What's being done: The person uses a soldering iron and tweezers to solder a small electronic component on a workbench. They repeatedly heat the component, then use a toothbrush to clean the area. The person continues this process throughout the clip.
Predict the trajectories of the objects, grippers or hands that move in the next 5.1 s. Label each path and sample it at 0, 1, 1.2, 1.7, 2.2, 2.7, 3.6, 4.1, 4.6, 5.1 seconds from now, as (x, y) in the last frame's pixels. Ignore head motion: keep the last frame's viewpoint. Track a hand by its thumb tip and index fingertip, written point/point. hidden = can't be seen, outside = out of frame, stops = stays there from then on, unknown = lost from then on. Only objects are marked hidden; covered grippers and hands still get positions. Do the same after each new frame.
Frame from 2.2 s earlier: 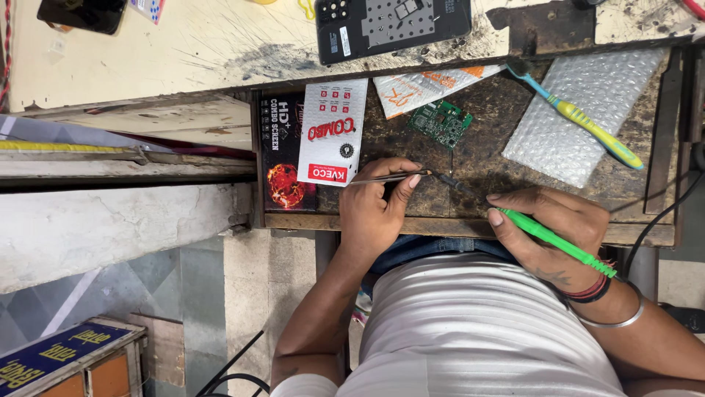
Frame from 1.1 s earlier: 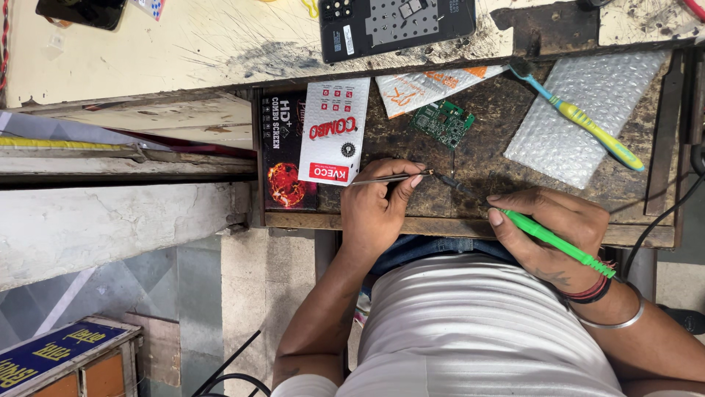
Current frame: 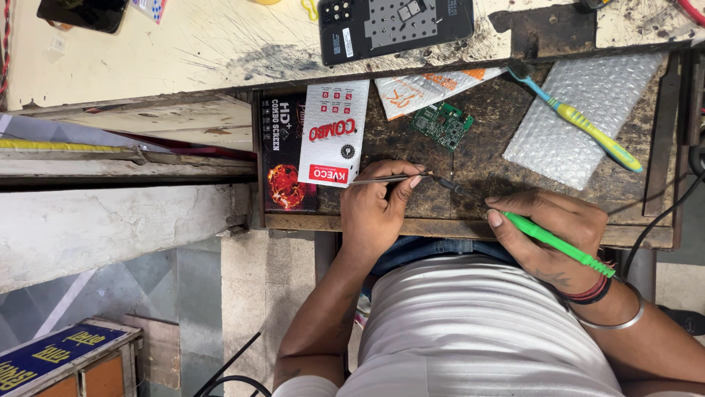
green soldering iron: (523, 223) (492, 198) (488, 196) (485, 193) (483, 193) (481, 191) (485, 191) (482, 189) (468, 186) (455, 183)
metal tweezers: (391, 178) (383, 164) (382, 161) stops
right hand: (492, 210)/(499, 202) (467, 187)/(472, 181) (464, 186)/(469, 180) (461, 183)/(468, 177) (460, 183)/(464, 176) (458, 181)/(464, 175) (461, 182)/(466, 176) (459, 180)/(465, 175) (447, 177)/(452, 173) (438, 175)/(442, 172)

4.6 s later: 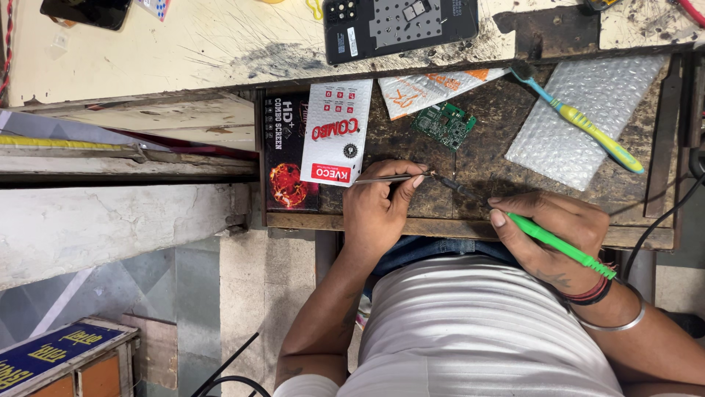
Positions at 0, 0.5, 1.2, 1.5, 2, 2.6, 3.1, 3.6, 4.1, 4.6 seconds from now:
green soldering iron: (527, 224) (497, 213) (468, 207) (467, 207) (462, 207) (472, 206) (474, 201) (477, 197) (477, 191) (480, 188)
left hand: (423, 176)/(416, 173) (415, 174)/(410, 172) (408, 178)/(405, 176) (407, 179)/(404, 177) (408, 178)/(404, 176) (411, 178)/(407, 175) (413, 176)/(409, 172) (417, 174)/(412, 170) stops
right hand: (494, 209)/(502, 203) (473, 202)/(478, 197) (450, 200)/(455, 195) (450, 200)/(453, 195) (446, 198)/(448, 192) (455, 199)/(456, 195) (458, 195)/(460, 190) (461, 193)/(462, 187) (462, 187)/(463, 181) (464, 183)/(466, 177)

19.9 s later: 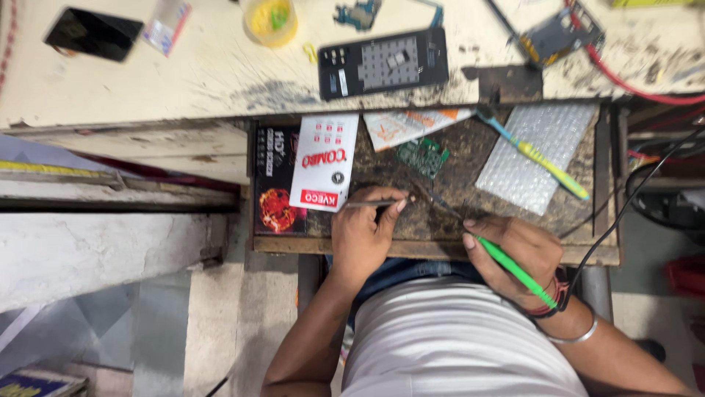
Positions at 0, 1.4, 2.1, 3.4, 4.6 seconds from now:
green soldering iron: (492, 250) (488, 215) (482, 183) hidden hidden
metal tweezers: (376, 203) (381, 178) (384, 169) hidden hidden
left hand: (404, 200)/(398, 195) (406, 185)/(399, 179) (410, 177)/(402, 176) (426, 196)/(427, 187) (428, 186)/(425, 182)
right hand: (467, 231)/(473, 225) (468, 204)/(469, 195) (468, 179)/(475, 171) (502, 181)/(512, 173) (491, 158)/(497, 150)

